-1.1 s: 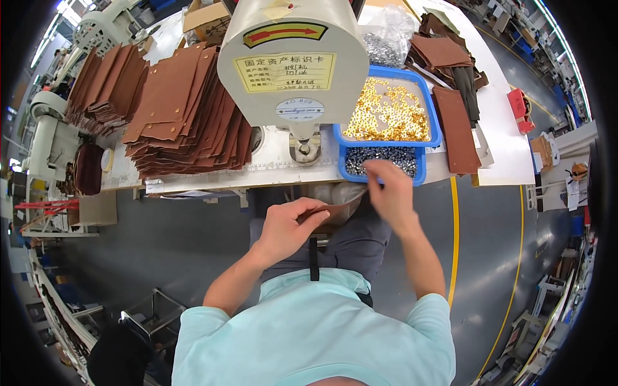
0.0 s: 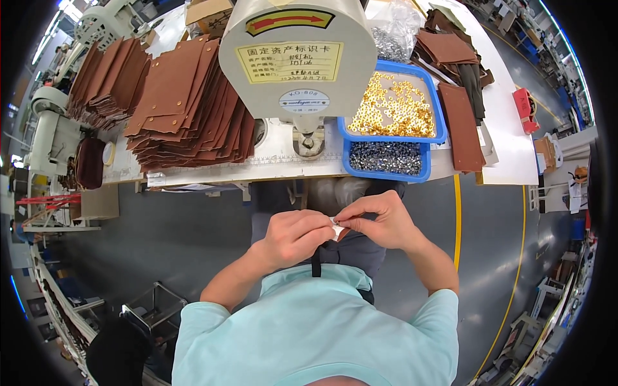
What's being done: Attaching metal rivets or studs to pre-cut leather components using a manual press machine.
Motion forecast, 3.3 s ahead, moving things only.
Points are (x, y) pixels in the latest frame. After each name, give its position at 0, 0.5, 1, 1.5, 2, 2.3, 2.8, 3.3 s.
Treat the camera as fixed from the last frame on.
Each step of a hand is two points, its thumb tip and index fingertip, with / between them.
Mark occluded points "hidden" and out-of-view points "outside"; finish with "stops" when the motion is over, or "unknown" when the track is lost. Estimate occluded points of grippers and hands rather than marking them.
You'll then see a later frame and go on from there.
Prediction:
brown leather piece with white backing: (336, 231) (338, 226) (343, 228) (334, 235) (339, 241) (329, 224) (326, 229) (310, 217)
left hand: (327, 232)/(329, 230) (329, 229)/(329, 229) (333, 233)/(333, 227) (347, 248)/(343, 216) (341, 259)/(342, 233) (321, 233)/(319, 208) (311, 250)/(308, 248) (258, 218)/(239, 210)
right hand: (346, 223)/(338, 219) (346, 225)/(338, 219) (340, 239)/(341, 215) (344, 236)/(355, 238) (344, 246)/(362, 260) (333, 241)/(341, 212) (359, 226)/(355, 218) (371, 223)/(370, 213)

